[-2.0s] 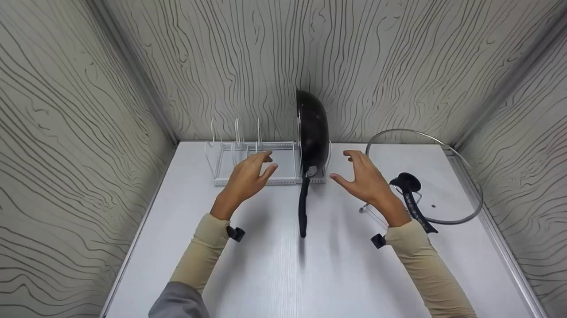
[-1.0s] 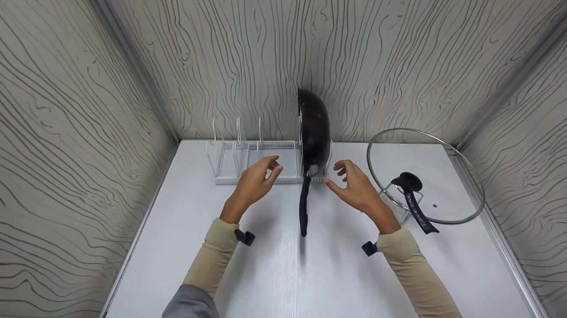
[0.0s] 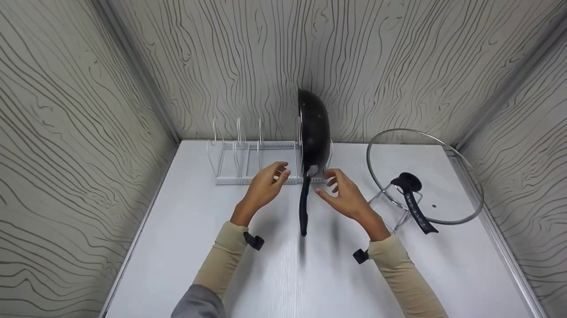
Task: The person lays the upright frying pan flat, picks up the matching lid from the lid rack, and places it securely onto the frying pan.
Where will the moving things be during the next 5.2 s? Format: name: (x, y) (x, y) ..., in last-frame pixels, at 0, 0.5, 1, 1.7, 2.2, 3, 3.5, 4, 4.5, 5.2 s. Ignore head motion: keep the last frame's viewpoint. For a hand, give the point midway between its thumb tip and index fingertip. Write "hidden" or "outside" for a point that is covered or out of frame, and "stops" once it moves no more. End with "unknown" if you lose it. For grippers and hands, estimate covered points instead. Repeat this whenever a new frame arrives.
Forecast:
left hand: (297, 175) (301, 179) (305, 182) (310, 188) (313, 189) (314, 193) (318, 193) (319, 193) (318, 193) (315, 190)
right hand: (327, 189) (322, 193) (316, 196) (311, 202) (309, 204) (307, 207) (304, 211) (302, 214) (300, 217) (303, 220)

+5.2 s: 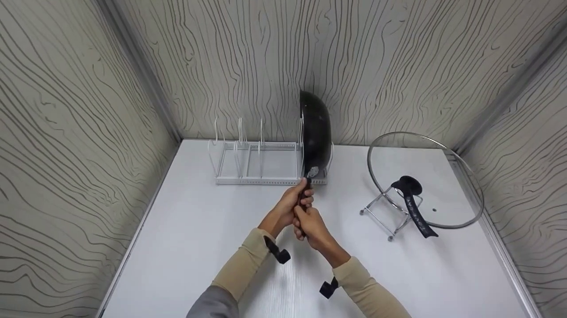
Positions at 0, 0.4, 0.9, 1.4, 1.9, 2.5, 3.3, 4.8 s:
black frying pan: (315, 138) (315, 137) (315, 137) (315, 136) (315, 134) (314, 132) (314, 131) (317, 118)

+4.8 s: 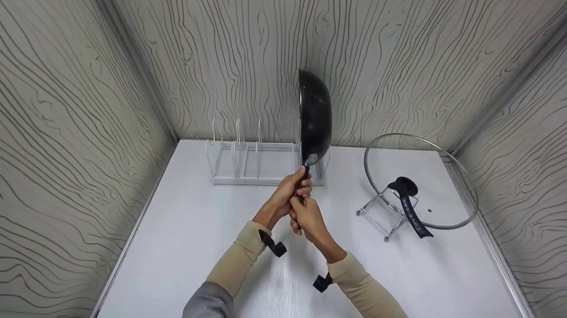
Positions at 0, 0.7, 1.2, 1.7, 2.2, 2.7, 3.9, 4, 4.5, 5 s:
black frying pan: (315, 119) (317, 113) (320, 112) (319, 110) (321, 106) (323, 104) (324, 99) (324, 99) (323, 100) (320, 101)

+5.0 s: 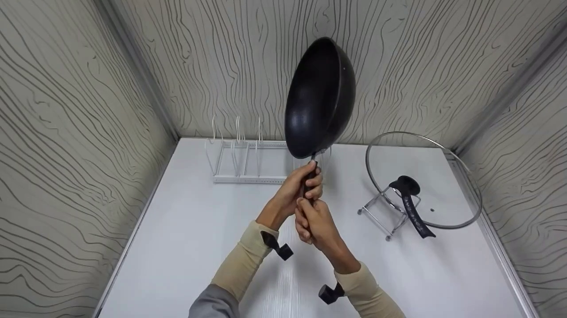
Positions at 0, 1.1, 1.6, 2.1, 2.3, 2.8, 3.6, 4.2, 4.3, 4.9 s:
black frying pan: (320, 99) (313, 105) (308, 108) (308, 111) (308, 112) (309, 116) (312, 120) (310, 121) stops
left hand: (322, 176) (319, 178) (317, 182) (315, 186) (316, 187) (318, 189) (319, 191) (316, 192) (316, 192) (310, 193)
right hand: (307, 217) (308, 221) (307, 222) (304, 224) (302, 225) (298, 226) (298, 228) (292, 230) (292, 232) (296, 223)

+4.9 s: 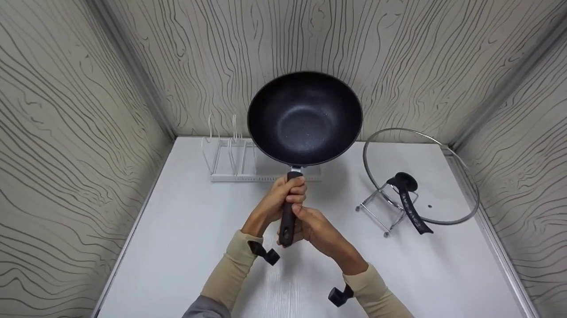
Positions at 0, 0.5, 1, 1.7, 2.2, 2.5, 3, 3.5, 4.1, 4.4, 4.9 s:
black frying pan: (305, 121) (303, 124) (303, 129) (306, 133) (308, 138) (309, 141) (313, 142) (315, 139) stops
left hand: (308, 191) (300, 194) (295, 199) (288, 202) (283, 205) (283, 206) (283, 207) (285, 203) (285, 199) (285, 198) (282, 196)
right hand: (294, 221) (327, 195) (348, 164) (359, 145) (366, 135) (361, 139) (366, 152) (369, 151) (371, 152) stops

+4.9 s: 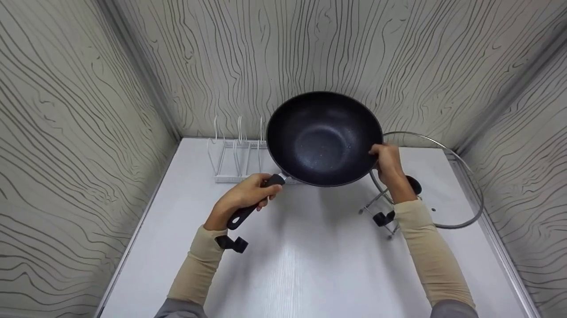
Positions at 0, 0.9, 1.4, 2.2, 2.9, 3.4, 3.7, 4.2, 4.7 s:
black frying pan: (323, 140) (320, 141) (317, 141) (318, 152) (322, 161) (321, 164) (319, 166) (318, 170) (317, 176)
left hand: (286, 197) (280, 194) (277, 194) (269, 202) (267, 205) (260, 201) (257, 200) (247, 197) (244, 199)
right hand: (377, 157) (371, 160) (370, 160) (370, 150) (377, 160) (376, 169) (376, 173) (376, 180) (374, 190)

